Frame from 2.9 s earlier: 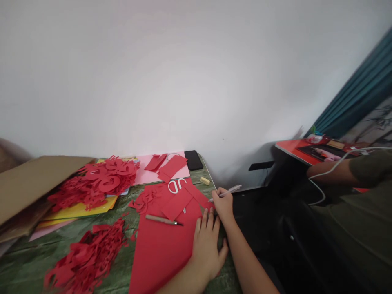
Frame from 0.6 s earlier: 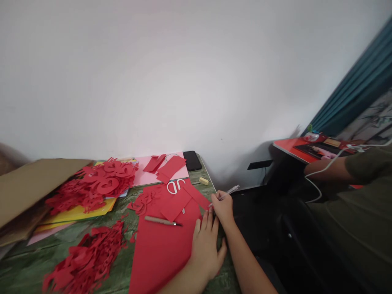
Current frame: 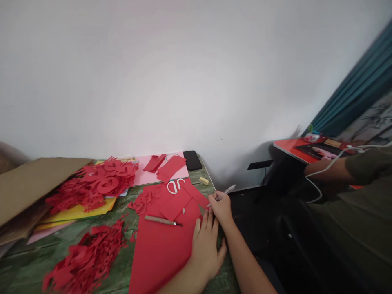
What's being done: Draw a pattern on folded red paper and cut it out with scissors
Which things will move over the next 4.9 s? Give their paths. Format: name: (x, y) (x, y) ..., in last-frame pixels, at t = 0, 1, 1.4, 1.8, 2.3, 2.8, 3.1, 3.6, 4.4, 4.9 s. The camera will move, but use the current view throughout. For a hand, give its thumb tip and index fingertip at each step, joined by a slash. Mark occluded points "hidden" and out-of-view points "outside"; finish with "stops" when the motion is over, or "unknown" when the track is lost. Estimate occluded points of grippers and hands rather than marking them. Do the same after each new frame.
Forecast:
right hand: (212, 197)/(217, 203) (208, 193)/(213, 202) (205, 193)/(211, 202) (208, 195)/(214, 202) (213, 195)/(219, 201) stops

